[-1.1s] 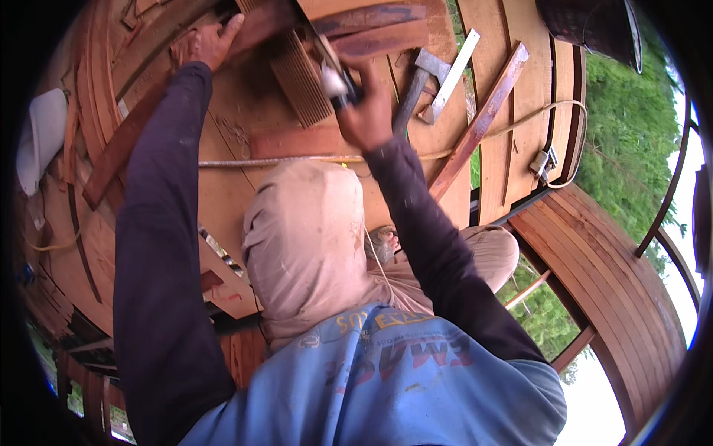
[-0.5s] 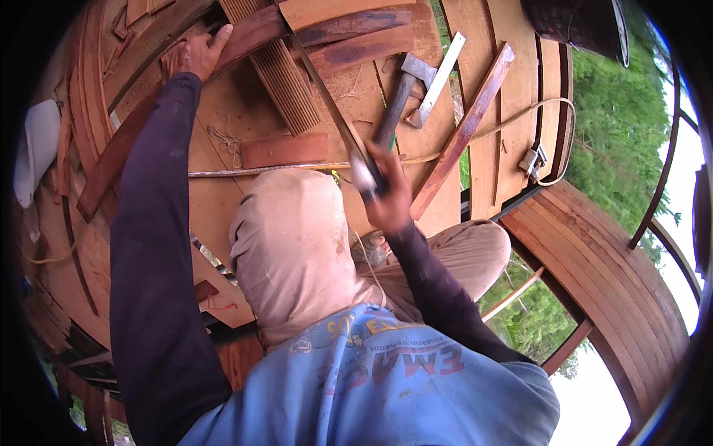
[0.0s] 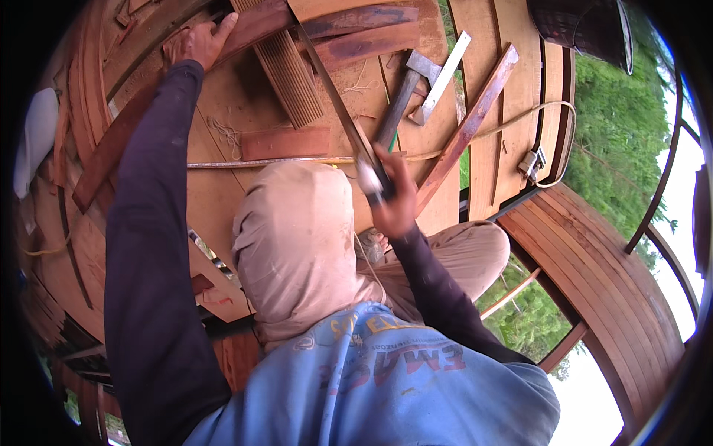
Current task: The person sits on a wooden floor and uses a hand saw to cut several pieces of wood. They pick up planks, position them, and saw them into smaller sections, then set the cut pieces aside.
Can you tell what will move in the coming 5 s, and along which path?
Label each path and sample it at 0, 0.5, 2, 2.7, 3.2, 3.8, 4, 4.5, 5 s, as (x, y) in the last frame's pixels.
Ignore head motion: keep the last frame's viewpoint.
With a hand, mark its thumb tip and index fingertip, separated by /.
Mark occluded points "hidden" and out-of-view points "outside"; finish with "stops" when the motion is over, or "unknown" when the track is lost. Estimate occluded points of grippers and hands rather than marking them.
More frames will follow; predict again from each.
hand saw: (343, 114) (345, 108) (344, 107) (337, 100) (342, 112) (325, 66) (332, 77) (335, 90) (339, 90)
long reddish wooden plank: (134, 114) (135, 112) (135, 115) (134, 116) (131, 116) (153, 88) (155, 86) stops
right hand: (361, 163)/(372, 141) (360, 159)/(372, 137) (359, 159)/(373, 135) (358, 157)/(369, 134) (364, 166)/(376, 143) (341, 121)/(354, 102) (346, 126)/(357, 105) stops

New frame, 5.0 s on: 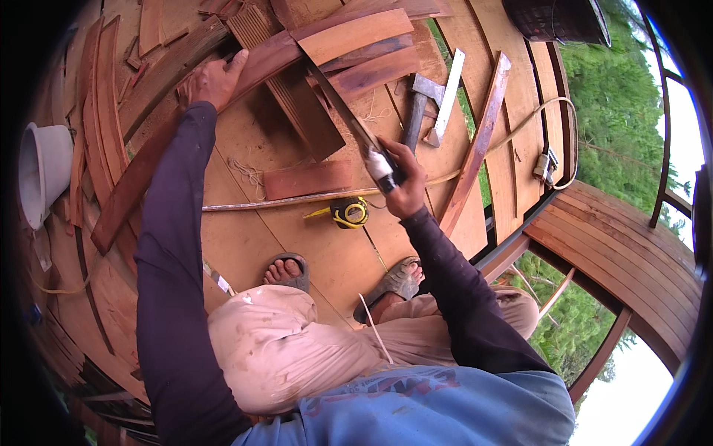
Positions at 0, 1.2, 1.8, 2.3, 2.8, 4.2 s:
hand saw: (352, 120) (337, 82) (369, 124) stops
long reddish wooden plank: (170, 126) (201, 145) (340, 190) (379, 177) (435, 157) (499, 149)
dark-stained reddish wooden plank: hidden (190, 146) (326, 186) (337, 186) (329, 153) (226, 153)
left hand: (249, 56)/(223, 66) (209, 172)/(200, 159) (346, 53)/(355, 75) (350, 98)/(367, 103) (330, 103)/(352, 102) (214, 116)/(236, 109)
right hand: (369, 157)/(376, 135) (350, 176)/(353, 147) (329, 235)/(337, 153) (373, 245)/(373, 179) (421, 202)/(440, 170) (474, 154)/(484, 143)

